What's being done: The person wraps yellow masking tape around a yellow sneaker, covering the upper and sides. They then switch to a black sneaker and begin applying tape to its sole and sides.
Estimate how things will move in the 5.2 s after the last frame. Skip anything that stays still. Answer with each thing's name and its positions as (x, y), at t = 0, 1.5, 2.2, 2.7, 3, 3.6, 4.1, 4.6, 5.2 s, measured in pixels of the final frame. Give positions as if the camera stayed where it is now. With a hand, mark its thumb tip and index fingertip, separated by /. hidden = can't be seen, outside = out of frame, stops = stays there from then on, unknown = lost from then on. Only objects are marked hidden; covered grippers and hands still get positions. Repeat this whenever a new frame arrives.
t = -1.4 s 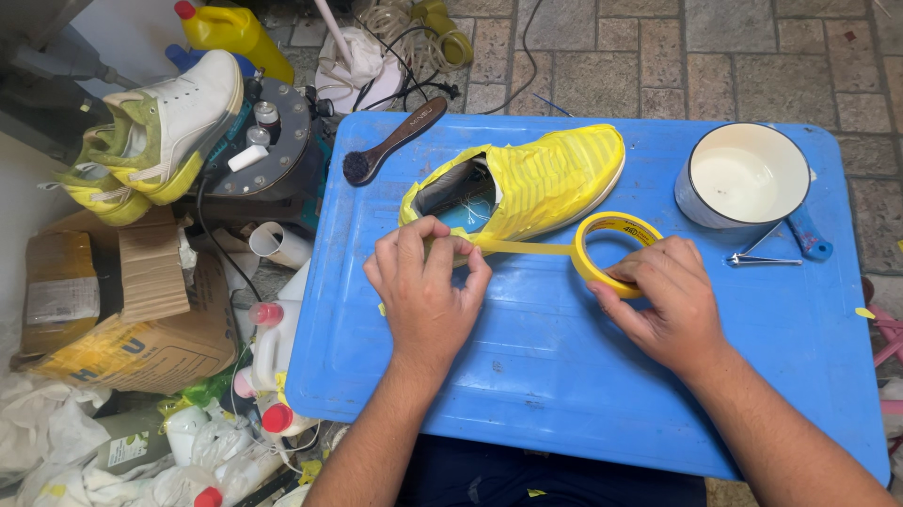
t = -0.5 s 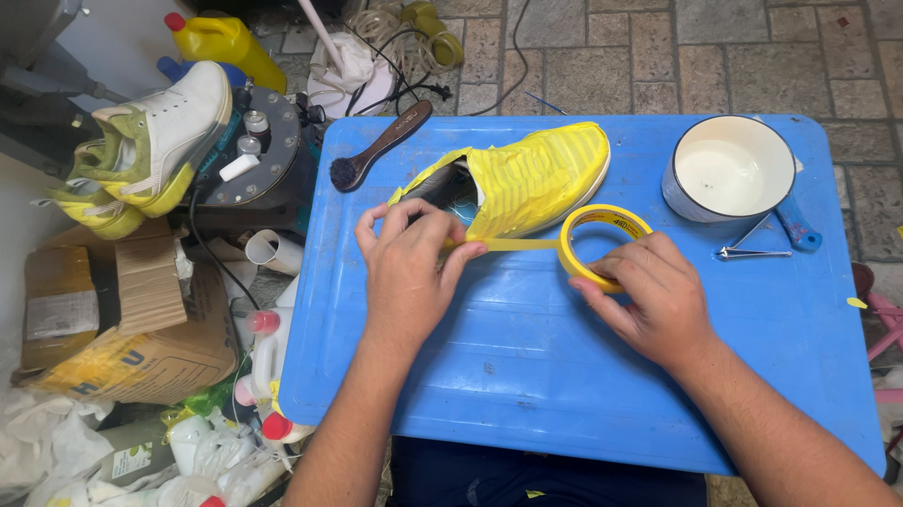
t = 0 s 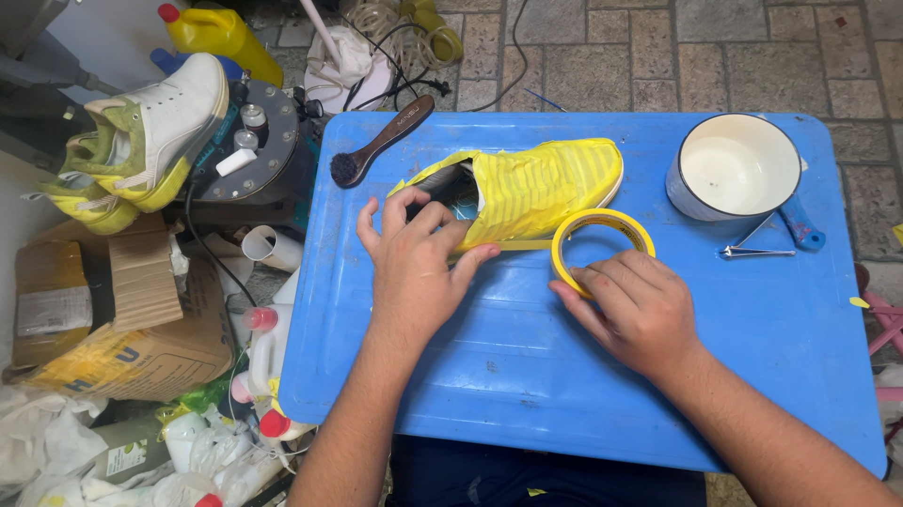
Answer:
small blade with yellow taped handle: hidden hidden hidden (635, 319) (616, 323) (574, 236) (571, 237) stops
left hand: (497, 256)/(473, 231) (526, 237)/(463, 208) (546, 228)/(472, 170) (552, 228)/(492, 155) (547, 222)/(537, 195) (557, 224)/(541, 219) (556, 237)/(557, 216) (563, 227)/(560, 214) (563, 226)/(562, 212)
right hand: (559, 289)/(576, 280) (573, 274)/(582, 248) (561, 281)/(590, 256) (624, 330)/(648, 317) (606, 331)/(629, 323) (566, 245)/(586, 241) (564, 247)/(581, 234) (564, 247)/(581, 236) (565, 248)/(580, 242)

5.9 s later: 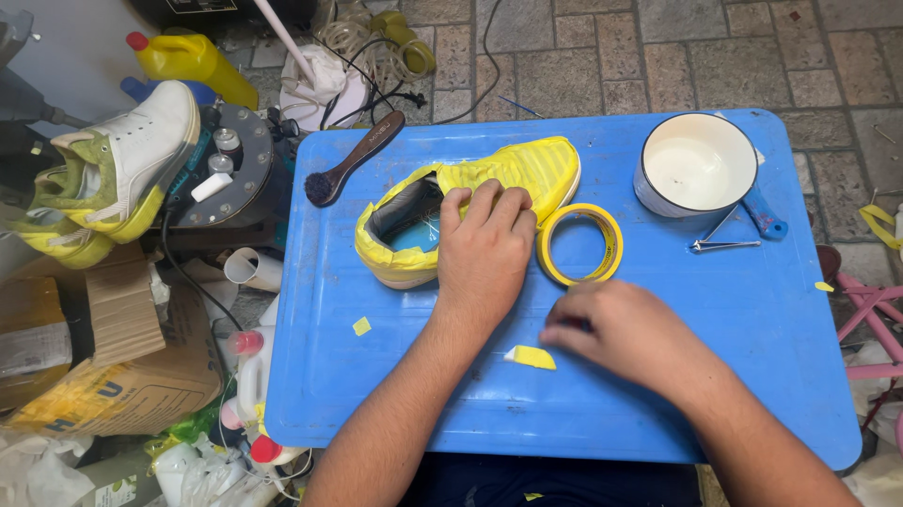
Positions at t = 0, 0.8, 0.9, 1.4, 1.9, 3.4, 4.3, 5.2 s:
sneaker covered in yellow tape: (474, 200) (476, 199) (475, 200) (473, 202) (466, 215) (456, 230) (470, 242) (457, 248)
roll of yellow masking tape: (580, 245) (582, 251) (585, 256) (594, 284) (602, 308) (558, 354) stops
left hand: (527, 228)/(525, 215) (538, 232)/(528, 215) (533, 230)/(526, 215) (537, 222)/(526, 207) (488, 242)/(469, 214) (456, 190)/(422, 209) (455, 228)/(424, 235) (347, 253)/(344, 234)
right hand: (548, 342)/(556, 327) (545, 234)/(551, 227) (551, 232)/(555, 228) (554, 278)/(561, 268) (559, 297)/(571, 286) (497, 253)/(506, 178) (539, 286)/(532, 193) (515, 289)/(515, 203)

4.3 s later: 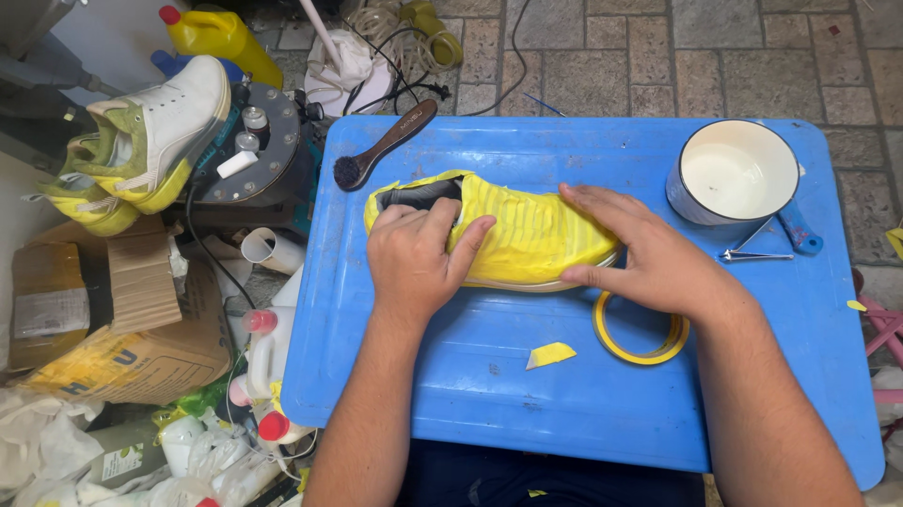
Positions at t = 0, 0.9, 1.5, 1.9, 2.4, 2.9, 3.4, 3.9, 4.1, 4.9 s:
sneaker covered in yellow tape: (501, 234) (486, 240) (491, 246) (491, 226) (486, 199) (483, 204) stops
roll of yellow masking tape: (641, 321) (641, 321) (641, 321) (641, 321) (624, 346) (572, 300) (532, 324) (526, 290) (525, 287) (485, 283)
left hand: (488, 218)/(456, 224) (380, 237)/(378, 218) (450, 207)/(431, 171) (514, 261)/(448, 176) (491, 237)/(474, 133) (556, 323)/(545, 279) (514, 311)/(508, 305) (450, 290)/(444, 286) (459, 283)/(444, 273) (462, 262)/(424, 221)
right hand: (568, 282)/(565, 188) (542, 285)/(547, 198) (564, 284)/(550, 267) (557, 357)/(542, 329) (630, 415)/(629, 364) (588, 356)/(592, 328) (558, 369)/(558, 340) (572, 330)/(569, 306) (558, 327)/(556, 302) (505, 311)/(504, 287)

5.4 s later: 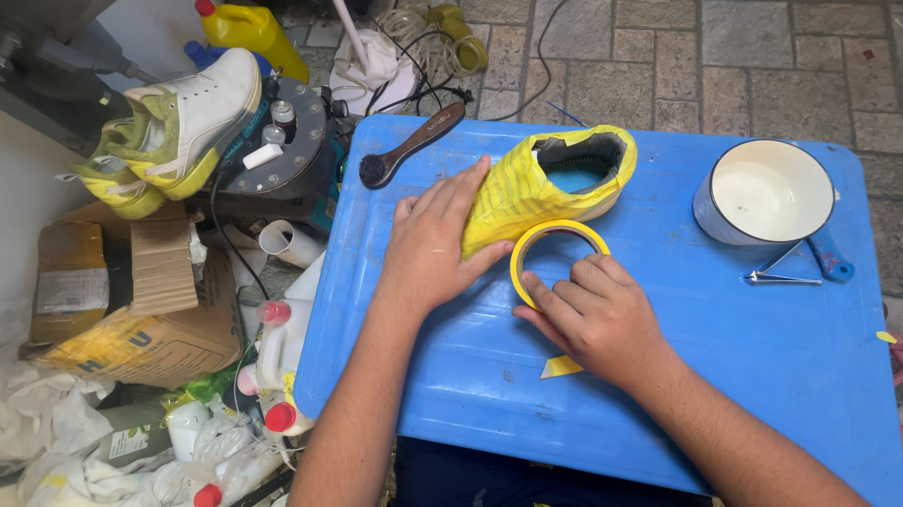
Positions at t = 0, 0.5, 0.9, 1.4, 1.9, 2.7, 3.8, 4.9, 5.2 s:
roll of yellow masking tape: (562, 265) (612, 252) (616, 244) (609, 246) (654, 220) (652, 215) (658, 212) (636, 246) (631, 257)
left hand: (510, 252)/(485, 160) (511, 247)/(483, 159) (534, 243)/(478, 158) (550, 234)/(524, 134) (550, 236)/(531, 136) (586, 208)/(569, 189) (596, 202)/(586, 183) (555, 247)/(591, 164) (540, 249)/(581, 165)
right hand: (522, 313)/(523, 277) (576, 297)/(575, 266) (566, 278)/(571, 248) (567, 293)/(568, 247) (601, 253)/(609, 218) (600, 251)/(607, 216) (599, 239)/(615, 202) (595, 260)/(607, 237) (586, 271)/(598, 254)

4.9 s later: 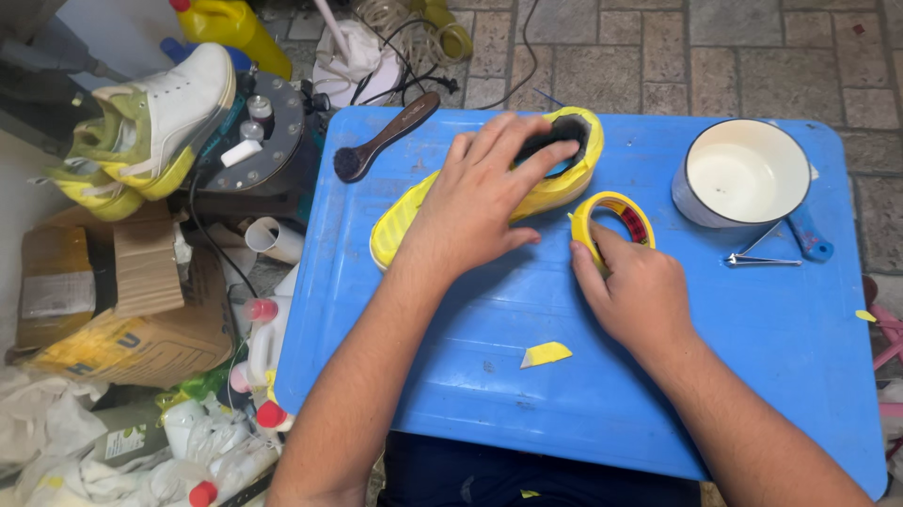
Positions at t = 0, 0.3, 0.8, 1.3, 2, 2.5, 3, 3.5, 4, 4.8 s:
roll of yellow masking tape: (612, 234) (608, 245) (600, 245) (592, 248) (534, 299) (520, 303) (525, 275) (524, 270) (525, 270) (569, 252)
left hand: (532, 237)/(563, 151) (517, 240)/(551, 152) (503, 245)/(520, 142) (487, 257)/(489, 139) (492, 313)/(489, 298) (449, 299)/(449, 298) (412, 272)/(401, 259) (414, 263)/(400, 252) (447, 262)/(409, 175) (460, 265)/(440, 164)
right hand: (574, 249)/(586, 225) (565, 260)/(578, 242) (558, 271)/(570, 253) (559, 292)/(564, 260) (522, 346)/(514, 316) (531, 352)/(552, 337) (520, 327)/(511, 299) (505, 321)/(496, 291) (504, 319)/(496, 288) (523, 291)/(530, 262)

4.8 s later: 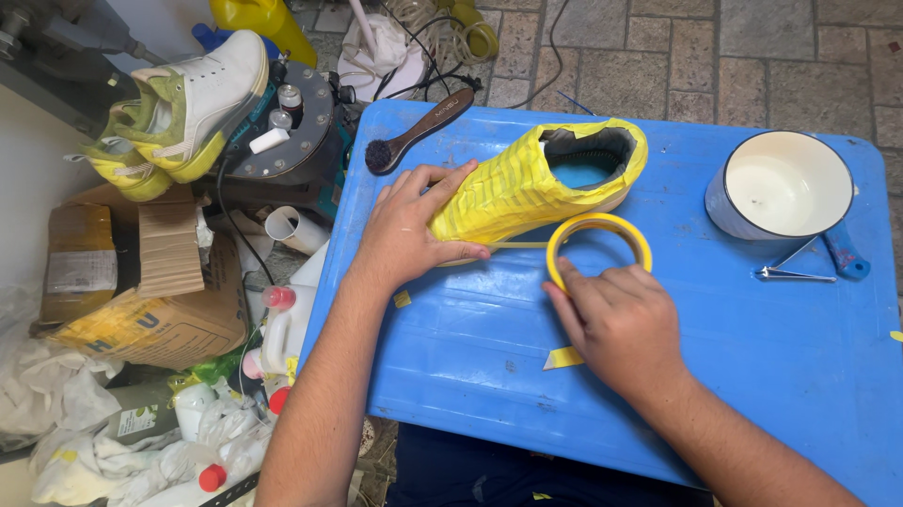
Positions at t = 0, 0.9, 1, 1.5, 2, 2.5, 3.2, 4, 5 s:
roll of yellow masking tape: (600, 258) (605, 253) (612, 248) (661, 218) (651, 223) (643, 222) (678, 224) (680, 213) (672, 209)
left hand: (487, 265)/(473, 163) (514, 250)/(487, 155) (515, 248)/(488, 156) (511, 249)/(486, 158) (546, 252)/(499, 124) (546, 232)/(503, 134) (543, 245)/(521, 134) (593, 237)/(569, 214) (608, 213)/(585, 209)
right hand: (551, 294)/(560, 266) (579, 307)/(567, 255) (589, 304)/(576, 261) (607, 250)/(620, 225) (593, 249)/(615, 222) (579, 250)/(609, 242) (620, 253)/(635, 239) (625, 235)/(652, 217) (612, 229)/(624, 205)

